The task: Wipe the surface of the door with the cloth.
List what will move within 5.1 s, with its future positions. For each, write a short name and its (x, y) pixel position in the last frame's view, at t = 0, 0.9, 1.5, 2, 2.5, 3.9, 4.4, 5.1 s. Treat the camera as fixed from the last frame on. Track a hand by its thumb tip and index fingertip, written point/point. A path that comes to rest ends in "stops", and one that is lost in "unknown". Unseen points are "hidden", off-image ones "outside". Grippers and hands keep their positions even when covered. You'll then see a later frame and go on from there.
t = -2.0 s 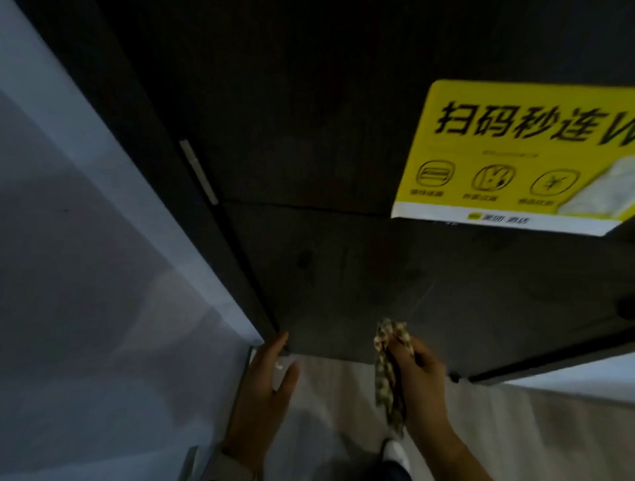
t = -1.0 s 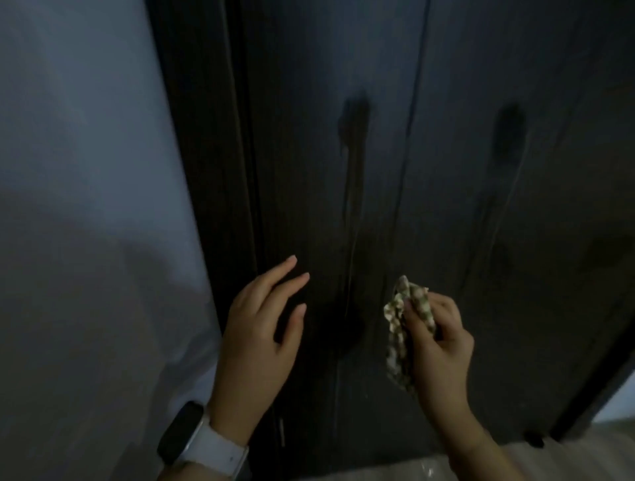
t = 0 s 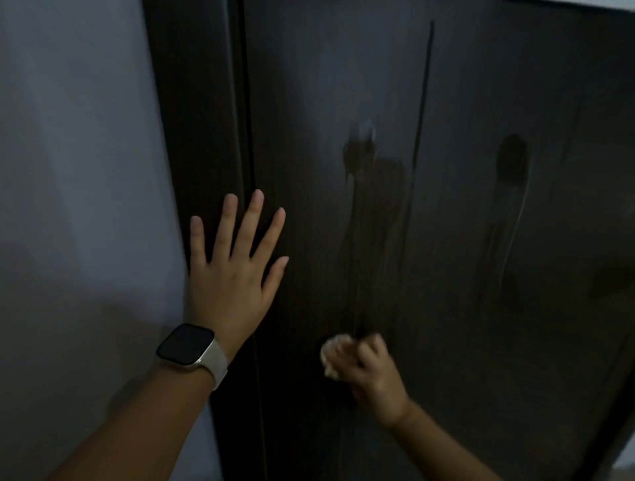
green and cream checkered cloth: (335, 355) (357, 275) (354, 242) (337, 262) (301, 282) (266, 97) (255, 99) (280, 323)
left hand: (280, 256)/(273, 205) (283, 256)/(276, 205) (279, 256)/(273, 203) (247, 170)/(205, 113) (246, 179)/(215, 121) (243, 182)/(223, 124) (241, 197)/(227, 134) (248, 336)/(234, 290)
right hand: (338, 359)/(327, 341) (366, 278)/(354, 263) (364, 238)/(360, 225) (344, 272)/(334, 274) (310, 290)/(296, 280) (284, 108)/(261, 83) (270, 107)/(251, 80) (286, 333)/(272, 323)

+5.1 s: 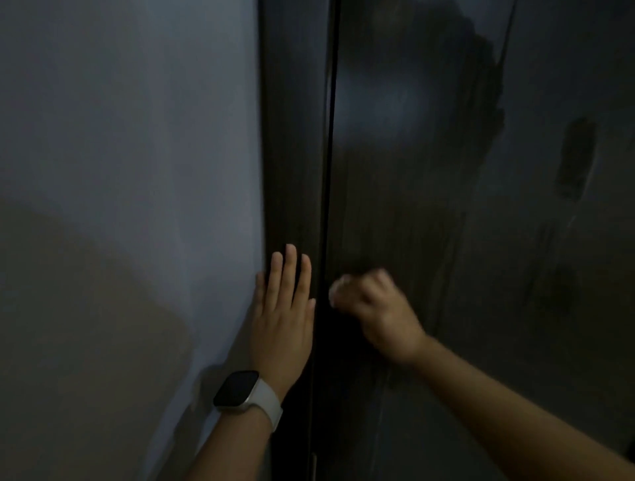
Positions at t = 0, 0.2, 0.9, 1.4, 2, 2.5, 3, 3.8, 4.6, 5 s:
green and cream checkered cloth: (338, 291) (357, 213) (381, 353) (373, 449) (370, 469) outside (355, 465) (389, 477) outside outside
left hand: (310, 299)/(302, 254) (319, 308)/(303, 265) (332, 391)/(318, 346) (334, 389)/(321, 347) (335, 388)/(321, 347) (337, 388)/(320, 348) (344, 398)/(338, 359) (351, 415)/(351, 377) (351, 413)/(351, 376) (332, 410)/(316, 372)
right hand: (344, 300)/(331, 290) (372, 218)/(359, 201) (389, 358)/(382, 346) (377, 445)/(370, 434) (378, 457)/(378, 449) (374, 468)/(377, 467) (376, 447)/(379, 449) (407, 460)/(411, 462) outside outside

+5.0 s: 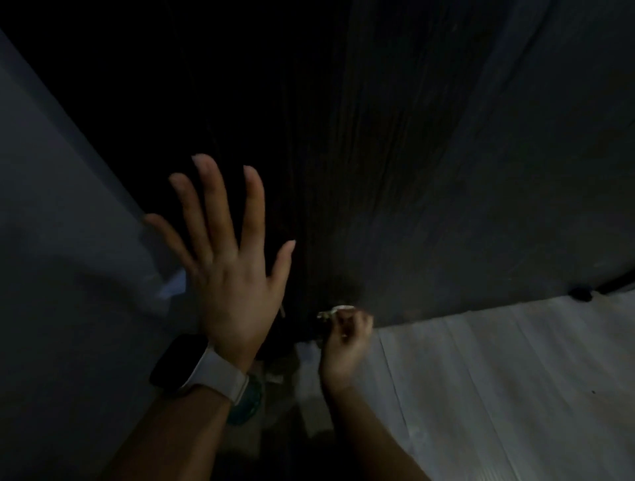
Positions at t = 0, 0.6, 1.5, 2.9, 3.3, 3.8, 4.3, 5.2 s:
green and cream checkered cloth: (331, 317) (368, 327) (308, 327) (347, 278) outside hidden hidden hidden
left hand: (290, 230)/(241, 160) (293, 233)/(232, 161) (292, 236)/(235, 157) (287, 239)/(228, 146) outside unknown
right hand: (336, 320)/(335, 312) (369, 330)/(371, 325) (316, 327)/(319, 319) (377, 263)/(383, 257) outside unknown

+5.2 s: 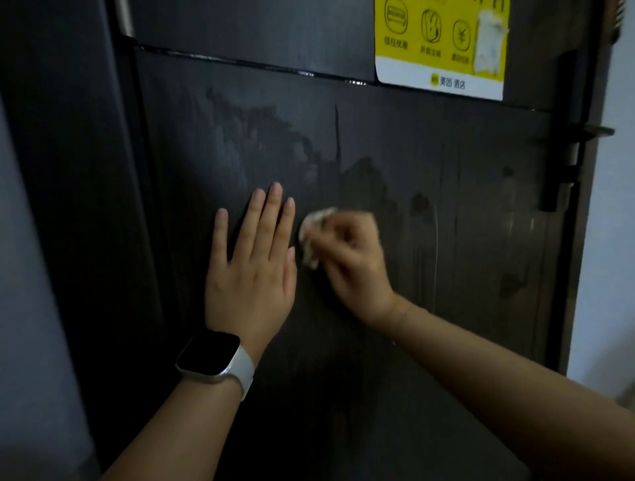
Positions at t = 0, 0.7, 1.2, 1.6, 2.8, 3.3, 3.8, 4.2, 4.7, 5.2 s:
green and cream checkered cloth: (313, 235) (319, 123) (251, 104) (388, 134) (434, 196) (437, 222) (439, 213) (449, 374) (438, 391) (440, 379)
left hand: (289, 243)/(281, 192) (287, 244)/(261, 192) (287, 245)/(254, 191) (288, 245)/(256, 196) (399, 206)/(401, 165) stops
right hand: (324, 237)/(311, 219) (328, 129)/(320, 109) (265, 104)/(257, 81) (399, 122)/(395, 104) (443, 186)/(437, 173) (443, 193)/(438, 183) (443, 187)/(435, 179) (445, 355)/(438, 355) (435, 365)/(437, 367) (440, 351)/(442, 355)

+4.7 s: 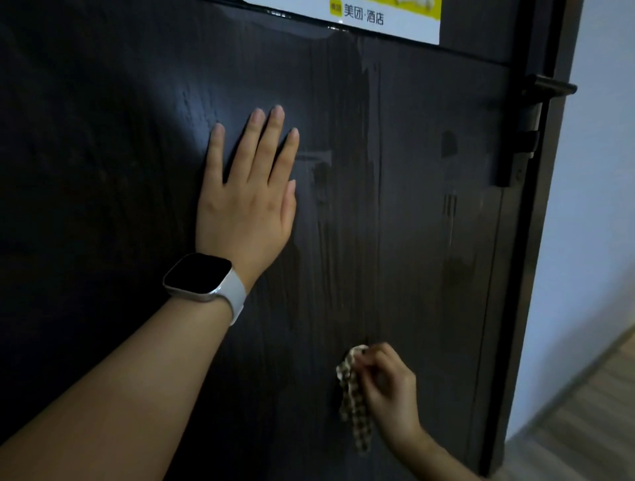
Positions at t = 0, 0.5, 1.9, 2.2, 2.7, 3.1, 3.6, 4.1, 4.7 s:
green and cream checkered cloth: (353, 393) (357, 380) (322, 258) (276, 268) (295, 227) (280, 231) (346, 330) (365, 437) outside
left hand: (291, 176)/(288, 120) (290, 176)/(288, 120) (258, 188)/(257, 132) (257, 188)/(252, 129) (257, 188)/(252, 127) (257, 189)/(252, 128) (284, 287)/(291, 238) (335, 396)/(315, 346) (340, 429)/(327, 384)
right hand: (357, 362)/(354, 367) (362, 347)/(360, 352) (339, 253)/(320, 236) (286, 269)/(266, 249) (311, 226)/(289, 210) (294, 230)/(275, 209) (347, 320)/(339, 317) (369, 411)/(370, 404) (381, 457)/(383, 458)

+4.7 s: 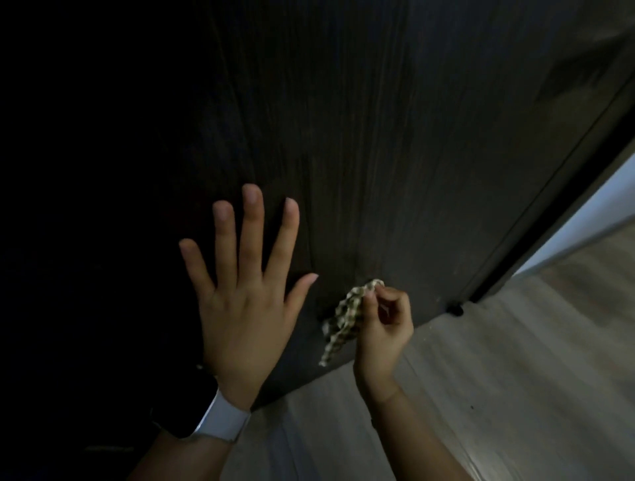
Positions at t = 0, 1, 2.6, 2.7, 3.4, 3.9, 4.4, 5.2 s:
green and cream checkered cloth: (346, 315) (327, 349) hidden (375, 411) outside outside (432, 402) (390, 334)
left hand: (311, 264)/(283, 199) (316, 268)/(284, 201) (306, 281)/(290, 203) (307, 316)/(302, 239) outside outside (429, 421)/(423, 410) (401, 358)/(357, 317)
right hand: (369, 291)/(372, 293) (351, 327)/(352, 326) unknown

